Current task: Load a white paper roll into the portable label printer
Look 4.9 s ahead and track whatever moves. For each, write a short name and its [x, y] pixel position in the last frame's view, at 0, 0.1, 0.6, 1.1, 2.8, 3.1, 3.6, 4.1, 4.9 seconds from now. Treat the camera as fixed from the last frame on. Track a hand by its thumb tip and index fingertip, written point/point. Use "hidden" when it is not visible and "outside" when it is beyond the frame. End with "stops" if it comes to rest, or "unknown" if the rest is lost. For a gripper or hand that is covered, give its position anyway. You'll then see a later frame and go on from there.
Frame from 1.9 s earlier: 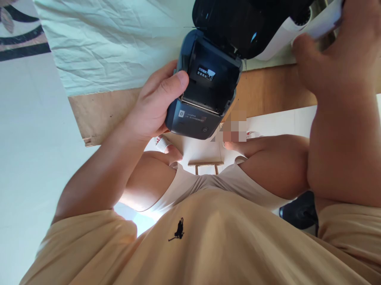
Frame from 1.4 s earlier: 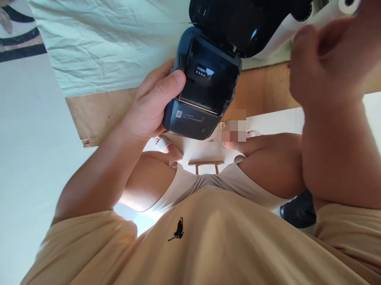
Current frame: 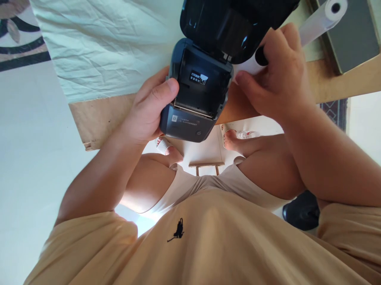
dark portable label printer: [196, 88] [197, 87] [197, 88] [196, 88] [190, 88] [188, 92] stops
thin white paper roll with wide black core: [251, 63] [252, 63] [253, 60] [248, 66] [223, 75] [212, 75] [206, 77] [201, 80] [206, 95]
left hand: [175, 75]/[196, 73] [176, 76]/[195, 73] [176, 77]/[195, 73] [177, 76]/[197, 74] [170, 74]/[192, 73] [169, 81]/[189, 72] [172, 90]/[191, 74] [176, 92]/[193, 76] [175, 89]/[192, 84]
right hand: [246, 80]/[246, 50] [249, 80]/[250, 43] [259, 76]/[257, 35] [252, 82]/[245, 49] [234, 84]/[225, 57] [211, 103]/[216, 75] [207, 99]/[209, 80] [208, 96]/[206, 85] [217, 103]/[214, 94]

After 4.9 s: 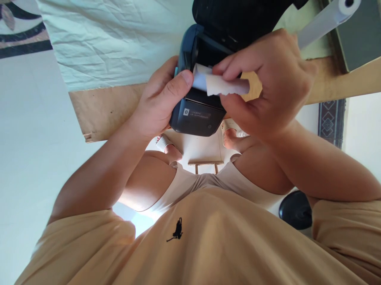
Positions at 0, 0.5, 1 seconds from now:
dark portable label printer: [202, 79] [210, 71] [213, 72]
thin white paper roll with wide black core: [219, 82] [211, 80] [215, 80]
left hand: [190, 71]/[204, 71] [205, 111]/[193, 19] [207, 106]/[188, 4]
right hand: [230, 91]/[228, 81] [213, 120]/[210, 100] [295, 56]/[325, 0]

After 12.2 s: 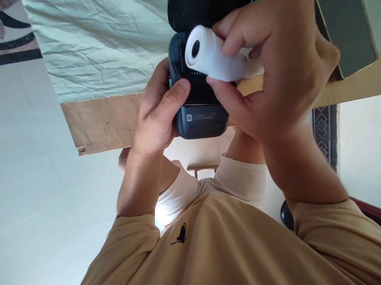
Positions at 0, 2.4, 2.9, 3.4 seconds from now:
dark portable label printer: [200, 85] [204, 82] [206, 86] [208, 84]
white paper roll with narrow core: [219, 55] [206, 119] [207, 124] [207, 124]
right hand: [225, 72]/[223, 44] [219, 99]/[221, 38] [219, 103]/[225, 41] [221, 106]/[231, 42]

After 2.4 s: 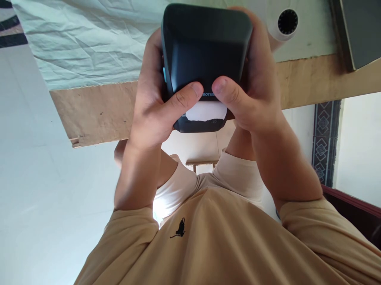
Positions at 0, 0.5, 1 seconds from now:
right hand: [221, 87]/[225, 16] [221, 91]/[230, 19] [223, 96]/[237, 22]

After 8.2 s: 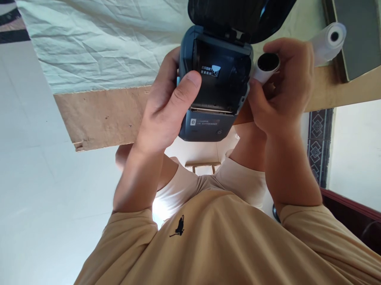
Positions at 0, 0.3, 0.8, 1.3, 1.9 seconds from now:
dark portable label printer: [214, 82] [213, 83] [213, 83] [211, 90] [213, 87]
thin white paper roll with wide black core: [265, 69] [266, 72] [249, 69] [229, 66] [215, 79]
left hand: [190, 75]/[203, 54] [187, 75]/[205, 54] [189, 76]/[207, 56] [199, 75]/[210, 58] [197, 98]/[208, 62]

